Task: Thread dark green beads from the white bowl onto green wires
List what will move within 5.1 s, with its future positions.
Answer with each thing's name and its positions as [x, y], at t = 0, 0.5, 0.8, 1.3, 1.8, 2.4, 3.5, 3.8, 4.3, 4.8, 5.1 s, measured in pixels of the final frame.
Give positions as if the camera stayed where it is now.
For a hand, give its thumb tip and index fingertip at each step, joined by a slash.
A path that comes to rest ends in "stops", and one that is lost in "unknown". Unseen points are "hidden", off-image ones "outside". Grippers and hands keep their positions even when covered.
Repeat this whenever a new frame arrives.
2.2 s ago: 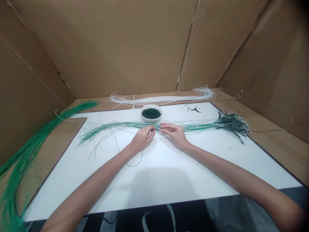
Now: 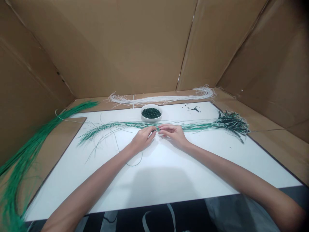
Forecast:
green wire with dark green beads: [156, 130] [156, 130] [156, 130] [157, 130] [156, 130] [156, 131] [149, 132] [148, 135] [149, 133] [146, 132] [146, 131]
left hand: [156, 133]/[157, 131] [156, 133]/[157, 131] [156, 133]/[158, 131] [156, 133]/[157, 131] [155, 133]/[157, 131] [155, 133]/[158, 132] [147, 131]/[152, 124] [146, 130]/[150, 129] [149, 134]/[151, 133] [147, 131]/[150, 131] [147, 130]/[148, 131]
right hand: [161, 133]/[160, 130] [161, 133]/[159, 130] [161, 132]/[159, 130] [161, 132]/[159, 130] [161, 131]/[160, 130] [160, 132]/[159, 130] [162, 131]/[160, 132] [166, 126]/[164, 127] [166, 127]/[164, 129] stops

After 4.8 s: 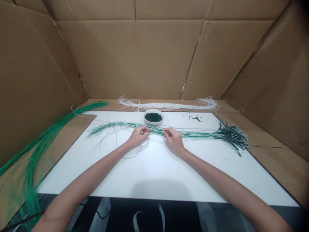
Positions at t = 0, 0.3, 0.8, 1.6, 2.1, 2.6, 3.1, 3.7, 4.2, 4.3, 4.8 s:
green wire with dark green beads: [147, 133] [146, 132] [147, 133] [148, 133] [147, 133] [148, 133] [148, 136] [149, 136] [149, 136] [149, 133] [151, 120]
left hand: [148, 133]/[150, 133] [148, 131]/[148, 133] [150, 132]/[151, 133] [150, 132]/[154, 130] [148, 135]/[153, 130] [147, 137]/[154, 131] [148, 136]/[155, 132] [151, 139]/[154, 133] [160, 125]/[160, 128] [160, 121]/[160, 124] [157, 110]/[158, 110]
right hand: [165, 132]/[162, 132] [164, 132]/[161, 133] [165, 132]/[162, 133] [166, 132]/[161, 131] [167, 131]/[162, 130] [167, 130]/[163, 130] [167, 130]/[162, 130] [164, 133]/[160, 133] [163, 122]/[157, 117] [163, 117]/[156, 113] [160, 99]/[158, 100]

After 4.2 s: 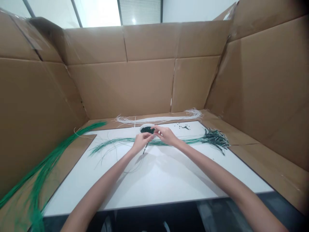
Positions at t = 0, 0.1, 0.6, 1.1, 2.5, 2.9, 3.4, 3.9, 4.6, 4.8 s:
green wire with dark green beads: [146, 147] [146, 144] [146, 133] [143, 134] [145, 137] [144, 135] [142, 136] [144, 138] [145, 137] [149, 134]
left hand: [154, 136]/[154, 139] [153, 133]/[153, 136] [150, 124]/[151, 124] [146, 123]/[146, 124] [150, 127]/[150, 127] [148, 128]/[149, 129] [145, 128]/[147, 128] [148, 128]/[149, 128] [149, 128]/[151, 129] [151, 129]/[150, 129]
right hand: [156, 134]/[150, 130] [155, 129]/[150, 127] [151, 116]/[150, 116] [148, 115]/[148, 116] [153, 116]/[151, 117] [155, 120]/[152, 122] [154, 116]/[151, 118] [149, 127]/[146, 128] [151, 132]/[146, 129] [152, 128]/[150, 129]

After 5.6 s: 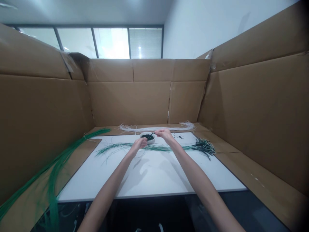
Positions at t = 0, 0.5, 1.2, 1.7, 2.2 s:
green wire with dark green beads: [151, 135] [152, 135] [154, 135] [153, 137] [169, 136]
left hand: [146, 137]/[149, 140] [145, 137]/[147, 139] [150, 137]/[150, 139] [150, 139]/[148, 142] [135, 138]/[135, 139]
right hand: [154, 132]/[155, 133] [157, 132]/[158, 134] [155, 134]/[156, 132] [151, 139]/[154, 131] [189, 134]/[194, 133]

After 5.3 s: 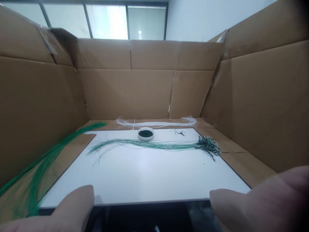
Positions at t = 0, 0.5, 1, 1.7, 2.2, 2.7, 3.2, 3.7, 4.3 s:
single white string: hidden hidden hidden [129, 126] [135, 105] [143, 89] [133, 107] [146, 121] [154, 116]
single green wire: hidden hidden hidden [86, 128] [75, 111] [100, 113] [131, 115] [136, 129] [134, 128]

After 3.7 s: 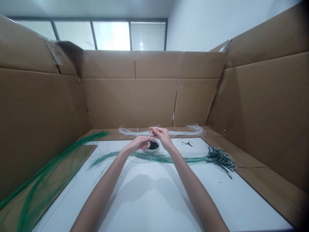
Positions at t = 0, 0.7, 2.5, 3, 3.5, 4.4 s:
single white string: [153, 133] [161, 127] hidden [163, 121] [159, 131] [148, 142]
single green wire: [142, 142] [140, 140] hidden hidden [64, 149] [141, 143]
right hand: [153, 128]/[150, 129] [165, 120]/[163, 121] unknown

